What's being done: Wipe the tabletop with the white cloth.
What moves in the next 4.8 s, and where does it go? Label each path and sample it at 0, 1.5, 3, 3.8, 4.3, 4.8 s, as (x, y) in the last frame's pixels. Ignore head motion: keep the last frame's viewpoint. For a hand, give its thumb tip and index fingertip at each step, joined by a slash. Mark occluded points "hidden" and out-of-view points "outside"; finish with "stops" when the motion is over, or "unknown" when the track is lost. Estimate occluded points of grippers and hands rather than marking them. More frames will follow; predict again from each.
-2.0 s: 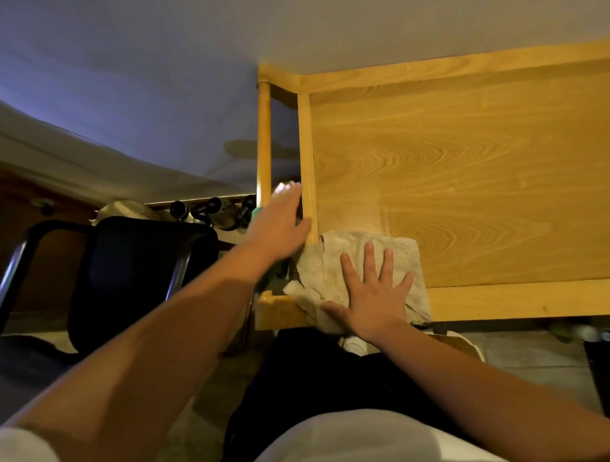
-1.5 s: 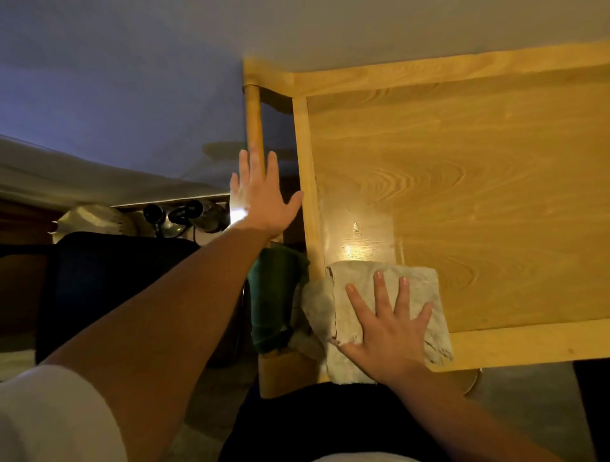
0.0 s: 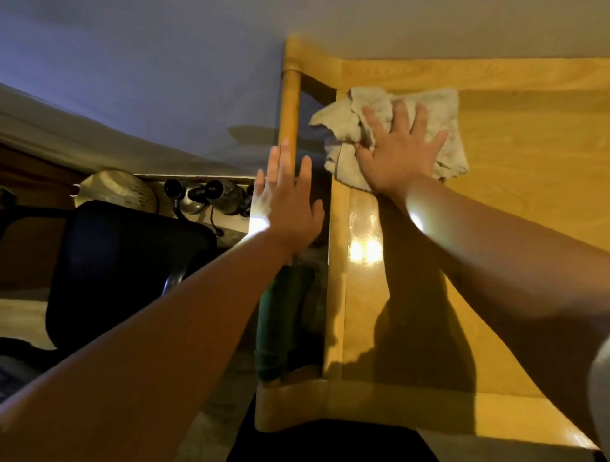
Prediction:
white cloth: (396, 136) (479, 227) (507, 382) (555, 277) (548, 122) (543, 129)
left hand: (314, 200)/(302, 157) (407, 261)/(397, 213) (437, 256)/(414, 211) (482, 265)/(464, 220) (481, 267)/(461, 216) (483, 263)/(467, 214)
right hand: (358, 145)/(370, 108) (437, 223)/(462, 184) (468, 391)/(488, 343) (506, 274)/(533, 228) (512, 121)/(542, 83) (519, 138)/(533, 99)

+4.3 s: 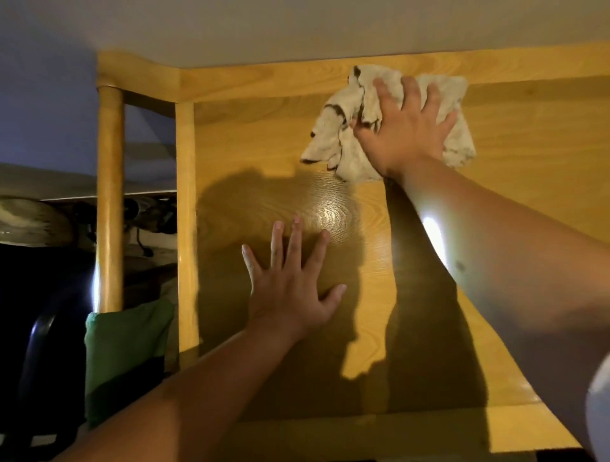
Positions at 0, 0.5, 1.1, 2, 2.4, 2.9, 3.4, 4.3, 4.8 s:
white cloth: (393, 122) (389, 130) (433, 377) (436, 373) (462, 304) (441, 117) (451, 152) (553, 401) (565, 317)
left hand: (340, 280)/(319, 229) (338, 277)/(320, 227) (328, 274)/(318, 230) (414, 267)/(397, 218) (404, 258)/(396, 218) (406, 259)/(396, 212) (400, 254)/(392, 214) (508, 285)/(479, 234) (504, 282)/(477, 235)
right hand: (356, 124)/(383, 82) (366, 141)/(376, 99) (413, 398)/(417, 337) (407, 402)/(419, 337) (419, 314)/(449, 260) (408, 119)/(426, 78) (424, 170)/(432, 126) (534, 426)/(538, 368) (535, 319)/(539, 273)

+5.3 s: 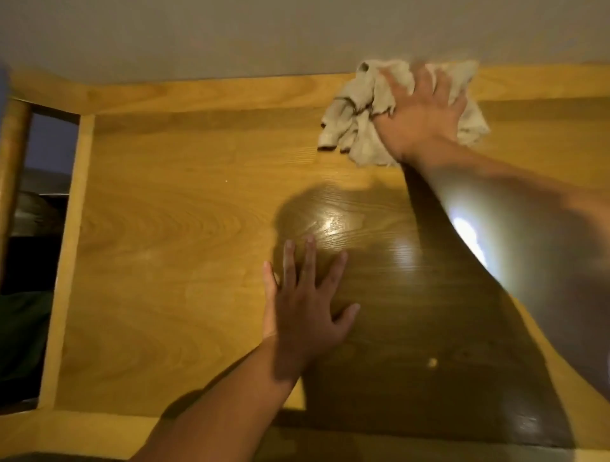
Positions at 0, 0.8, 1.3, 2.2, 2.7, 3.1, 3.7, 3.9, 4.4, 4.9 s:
white cloth: (402, 112) (425, 330) (424, 436) (492, 267) (465, 114) (463, 140) (488, 418) (492, 422) (561, 431) (589, 429)
left hand: (354, 303)/(341, 250) (341, 291)/(334, 248) (376, 302)/(352, 250) (432, 322)/(405, 269) (423, 324)/(402, 267) (426, 317)/(409, 263) (419, 311)/(406, 264) (423, 314)/(405, 264) (424, 314)/(407, 265) (529, 302)/(492, 247)
right hand: (376, 115)/(390, 74) (395, 348)/(399, 301) (392, 453)/(406, 397) (462, 270)/(478, 217) (438, 119)/(448, 73) (444, 148)/(450, 106) (462, 436)/(468, 384) (459, 434)/(468, 381) (539, 440)/(546, 385) (563, 442)/(570, 385)

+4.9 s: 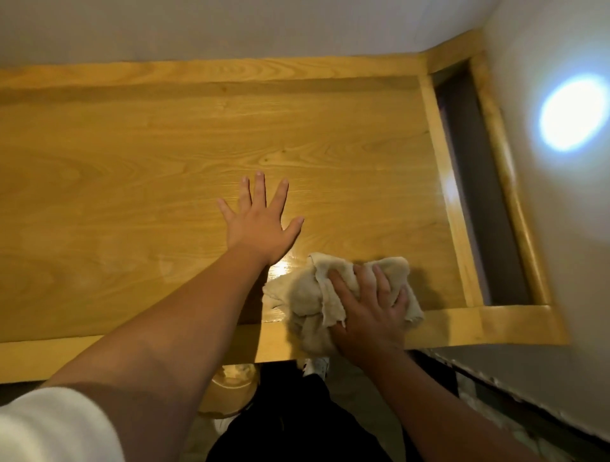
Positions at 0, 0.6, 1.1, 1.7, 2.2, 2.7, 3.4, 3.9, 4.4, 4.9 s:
white cloth: (343, 300) (330, 124) (319, 81) (354, 261) (367, 304) (413, 282) (391, 119) (386, 77) (402, 180) (413, 303)
left hand: (301, 213)/(281, 179) (302, 213)/(281, 181) (300, 213)/(281, 181) (284, 204)/(276, 177) (349, 208)/(321, 175) (369, 215)/(348, 179) (365, 220)/(344, 187) (364, 221)/(345, 187) (353, 208)/(344, 185) (357, 210)/(346, 181)
right hand: (325, 312)/(334, 272) (314, 129)/(318, 95) (306, 88)/(308, 59) (332, 279)/(336, 242) (349, 329)/(351, 285) (396, 288)/(404, 248) (379, 124)/(382, 91) (374, 79)/(375, 51) (388, 197)/(387, 167) (398, 318)/(402, 283)

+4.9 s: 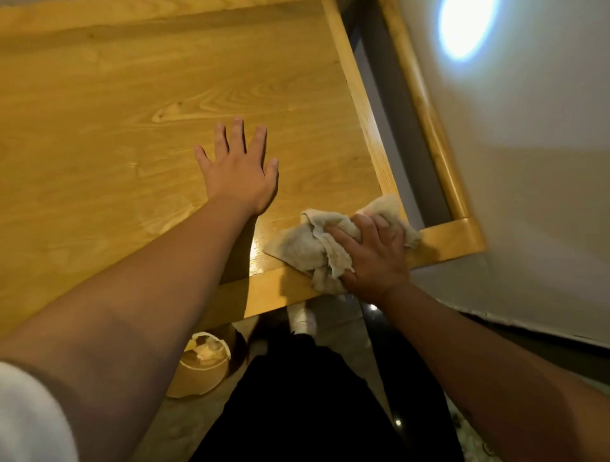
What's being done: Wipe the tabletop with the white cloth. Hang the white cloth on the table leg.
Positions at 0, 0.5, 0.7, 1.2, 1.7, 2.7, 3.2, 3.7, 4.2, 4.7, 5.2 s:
white cloth: (343, 244) (372, 232) (364, 200) (326, 72) (314, 0) (310, 234) (343, 228) (338, 125) (304, 216) (307, 224) (285, 210)
left hand: (273, 157)/(258, 129) (328, 160)/(309, 126) (325, 159)/(307, 126) (323, 162)/(308, 131) (324, 165)/(310, 131) (289, 253)/(256, 216) (307, 215)/(305, 198) (254, 110)/(278, 79) (290, 297)/(279, 263) (259, 195)/(260, 178) (202, 214)/(177, 220)
right hand: (330, 261)/(331, 226) (355, 249)/(363, 208) (355, 205)/(363, 169) (323, 73)/(328, 34) (305, 8)/outside (305, 247)/(297, 210) (354, 187)/(341, 185) (408, 107)/(394, 88) (383, 242)/(357, 215) (341, 177)/(343, 164) (351, 158)/(352, 153)

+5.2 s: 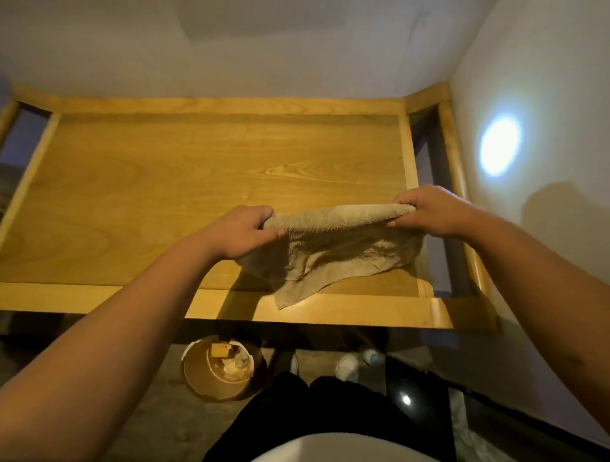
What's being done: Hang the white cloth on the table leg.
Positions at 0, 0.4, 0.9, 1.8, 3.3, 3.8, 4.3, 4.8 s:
white cloth: (334, 246) (266, 252) (88, 419) outside outside (5, 158) (0, 154) outside
left hand: (283, 234)/(268, 234) (184, 283)/(172, 278) outside outside outside outside outside/(4, 119) outside
right hand: (386, 223)/(388, 220) (330, 217)/(322, 208) (158, 315)/(134, 322) outside outside (31, 129)/(49, 120) outside/(21, 127) outside/(0, 149)

